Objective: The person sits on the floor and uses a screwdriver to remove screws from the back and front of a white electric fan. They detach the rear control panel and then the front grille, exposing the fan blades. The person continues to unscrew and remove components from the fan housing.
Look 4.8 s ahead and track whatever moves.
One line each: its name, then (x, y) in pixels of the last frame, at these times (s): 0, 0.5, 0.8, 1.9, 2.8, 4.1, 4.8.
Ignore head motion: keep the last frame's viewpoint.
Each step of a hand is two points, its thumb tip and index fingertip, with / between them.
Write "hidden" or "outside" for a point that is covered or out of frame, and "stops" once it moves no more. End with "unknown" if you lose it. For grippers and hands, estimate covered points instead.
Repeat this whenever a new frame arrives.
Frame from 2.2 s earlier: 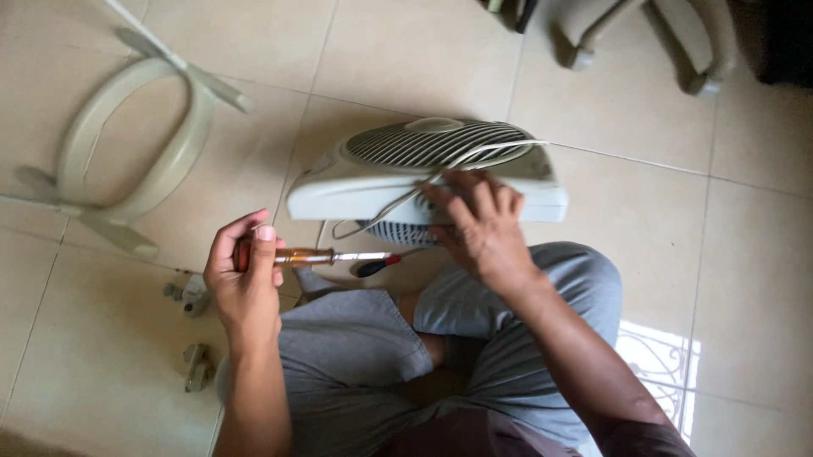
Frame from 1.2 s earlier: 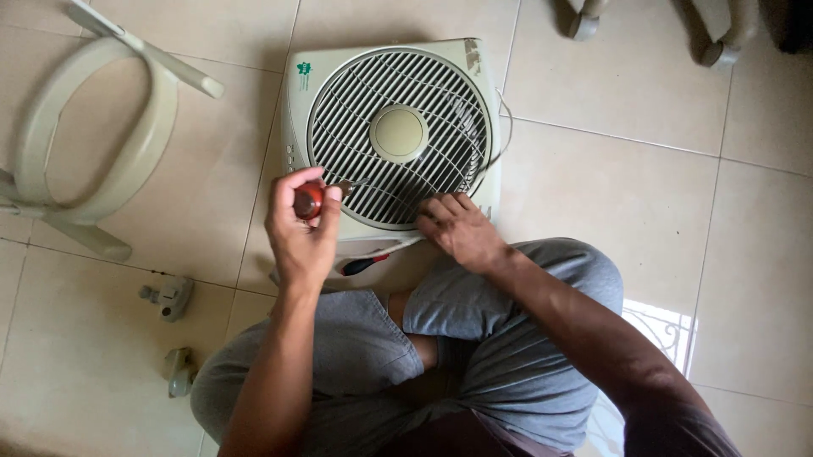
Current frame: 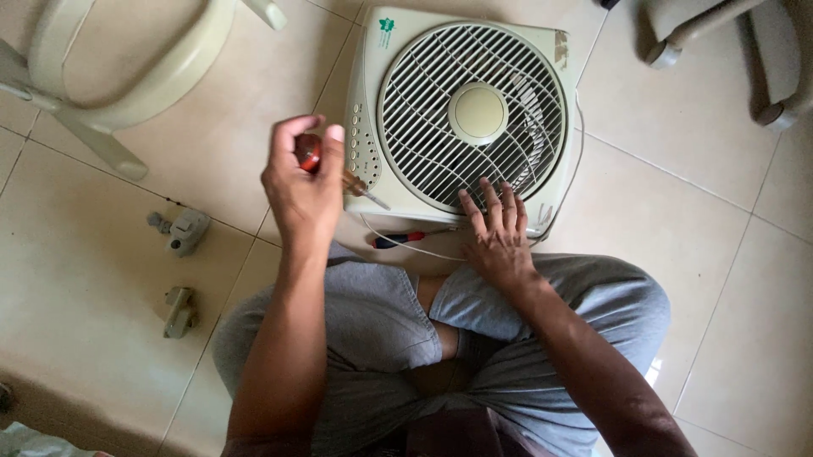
white electric box fan: (465, 117) (460, 126) (458, 132) (352, 278) hidden (494, 142) (486, 142)
orange-handled screwdriver: (338, 173) (349, 171) (335, 164) (262, 141) (304, 159) (370, 183) (396, 186)
left hand: (336, 129)/(316, 119) (354, 138)/(335, 128) (332, 131)/(315, 123) (163, 167)/(182, 143) (209, 184)/(224, 155) (337, 191)/(317, 169) (377, 185)/(359, 166)
right hand: (467, 244)/(464, 191) (435, 220)/(396, 192) (443, 221)/(402, 191) (469, 216)/(452, 145) (535, 177)/(628, 73) (551, 148)/(553, 115) (526, 146)/(522, 122)

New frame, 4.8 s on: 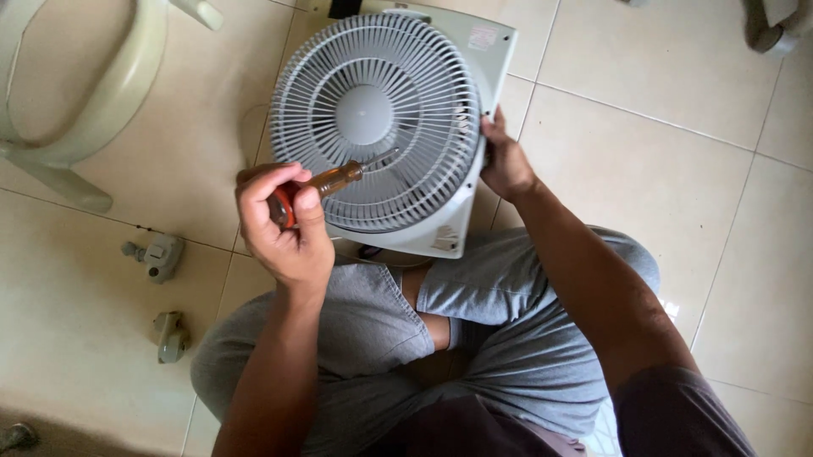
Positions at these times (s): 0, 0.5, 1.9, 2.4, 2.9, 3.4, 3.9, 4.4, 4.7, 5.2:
white electric box fan: (384, 127) (355, 121) (340, 118) stops
orange-handled screwdriver: (330, 183) (363, 192) (349, 197) (354, 202) (344, 200) (383, 209) (382, 208) (398, 203) (404, 197) (392, 194)
yellow and black screwdriver: hidden hidden hidden hidden hidden hidden hidden (457, 224) (499, 194) (505, 151)
left hand: (309, 185)/(290, 169) (366, 192)/(345, 172) (371, 188)/(349, 166) (377, 191)/(355, 166) (365, 185)/(344, 166) (413, 200)/(400, 185) (409, 195)/(397, 181) (410, 194)/(397, 178) (408, 192)/(395, 178) (406, 191)/(391, 173)
right hand: (485, 118)/(480, 94) (456, 127)/(450, 118) (436, 245)/(427, 233) (405, 268)/(399, 259) (418, 267)/(414, 258) (415, 262)/(415, 255) (431, 256)/(435, 249) (454, 221)/(476, 195) (480, 181)/(496, 165) (486, 149)/(502, 128)

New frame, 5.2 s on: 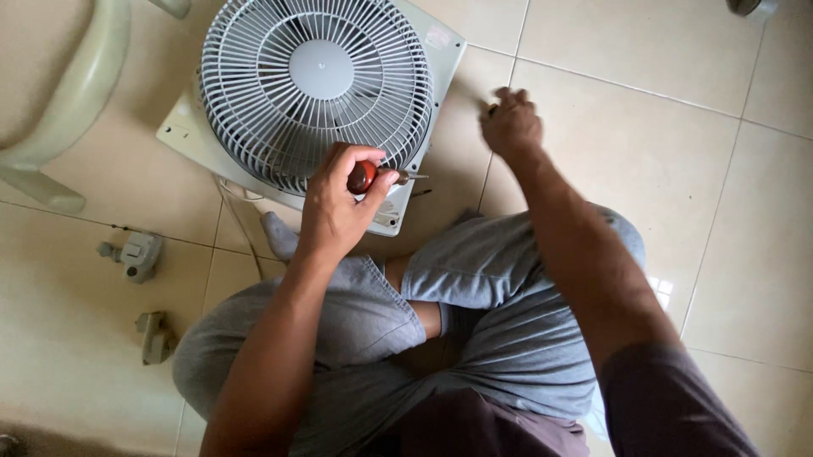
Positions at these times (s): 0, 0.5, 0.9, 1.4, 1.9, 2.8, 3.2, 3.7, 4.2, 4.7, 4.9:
orange-handled screwdriver: (379, 176) (337, 170) (307, 210) (305, 222) (335, 221) hidden hidden (318, 201) stops
red and black screwdriver: (420, 193) (432, 190) (441, 187) (453, 184) (450, 126) (474, 98) (475, 93) (432, 127) (429, 147) (436, 137) (428, 142)
left hand: (394, 171)/(377, 153) (350, 150)/(332, 133) (323, 170)/(310, 167) (293, 203)/(296, 209) (330, 231)/(340, 214) (377, 232)/(365, 233) (382, 184)/(383, 122) (377, 192)/(395, 143) (329, 165)/(377, 127) stops
right hand: (482, 119)/(498, 95) (423, 200)/(415, 182) (428, 214)/(427, 195) (489, 178)/(485, 167) (471, 152)/(471, 134) (474, 132)/(473, 117) (472, 136)/(477, 119) (461, 186)/(457, 170) (451, 189)/(456, 179) (446, 190)/(449, 181) (432, 192)/(434, 179)

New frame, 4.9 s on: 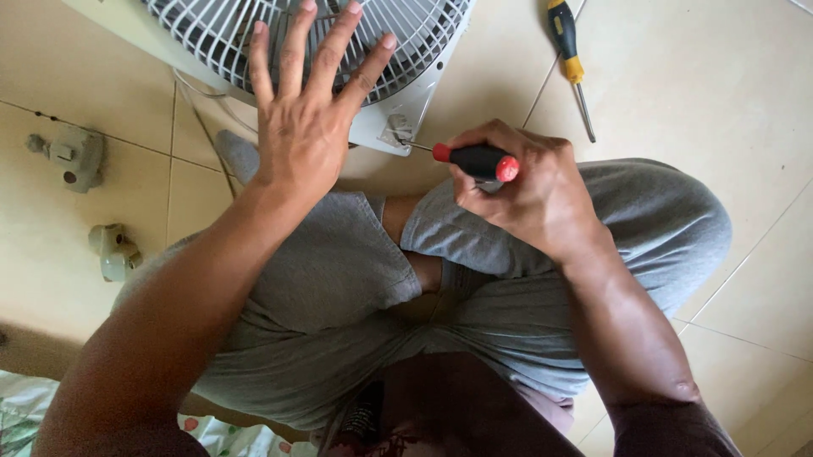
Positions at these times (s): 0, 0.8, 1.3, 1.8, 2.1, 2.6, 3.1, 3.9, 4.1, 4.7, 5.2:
red and black screwdriver: (464, 157) (433, 163) (432, 162) (411, 162) (398, 164) (399, 163) (410, 171) (422, 157) (415, 155) (423, 164) (403, 146)
left hand: (312, 90)/(387, 52) (316, 96)/(383, 50) (333, 92)/(378, 47) (378, 152)/(416, 109) (391, 178)/(401, 148) (395, 173)/(393, 160) (422, 172)/(383, 162) (430, 175)/(373, 162) (402, 172)/(403, 142) (413, 184)/(382, 164) (420, 149)/(372, 145)
right hand: (457, 167)/(463, 146) (427, 186)/(430, 154) (430, 176)/(432, 150) (417, 177)/(412, 139) (426, 176)/(417, 150) (420, 175)/(412, 146) (417, 181)/(407, 147) (414, 171)/(409, 148) (419, 164)/(408, 146) (406, 180)/(397, 152) (405, 167)/(397, 137)

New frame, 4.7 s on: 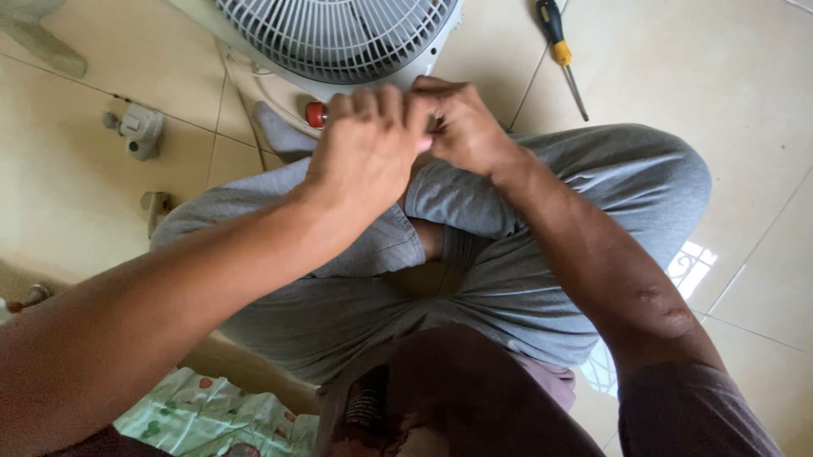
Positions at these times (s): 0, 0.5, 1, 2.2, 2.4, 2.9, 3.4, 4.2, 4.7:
red and black screwdriver: (419, 121) (402, 107) (408, 122) (410, 120) (406, 120) (402, 112) (400, 112) (401, 104) (397, 100)
left hand: (408, 135)/(381, 115) (417, 109)/(376, 106) (413, 124)/(375, 104) (384, 143)/(378, 117) (404, 138)/(374, 156) (413, 121)/(366, 111) (392, 119)/(378, 97) (411, 116)/(368, 126) (410, 112)/(363, 122)
right hand: (406, 141)/(397, 113) (405, 129)/(397, 98) (401, 136)/(387, 106) (405, 140)/(392, 116) (405, 142)/(388, 117) (408, 133)/(388, 106) (406, 126)/(392, 103) (411, 126)/(400, 93) (403, 126)/(391, 96)

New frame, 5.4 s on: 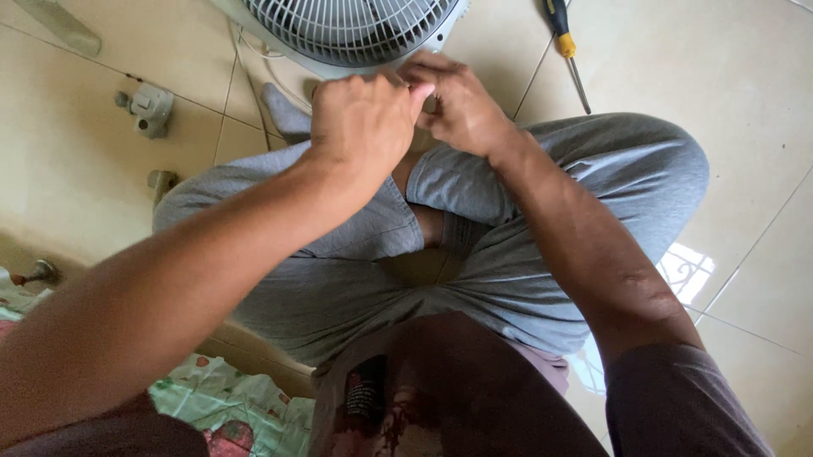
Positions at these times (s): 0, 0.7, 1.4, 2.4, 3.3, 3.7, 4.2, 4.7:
red and black screwdriver: (406, 94) (412, 104) (399, 99) (404, 100) (405, 103) (398, 102) (380, 105) (379, 126)
left hand: (421, 105)/(380, 121) (394, 108)/(395, 91) (402, 96)/(372, 81) (420, 98)/(375, 106) (396, 114)/(395, 95) (394, 117)/(379, 102) (383, 107)/(371, 116) (376, 124)/(363, 114)
right hand: (413, 118)/(405, 94) (425, 116)/(406, 104) (414, 115)/(396, 86) (405, 125)/(388, 86) (420, 87)/(407, 91) (413, 97)/(401, 92) (387, 139)/(389, 101) (390, 149)/(381, 119)

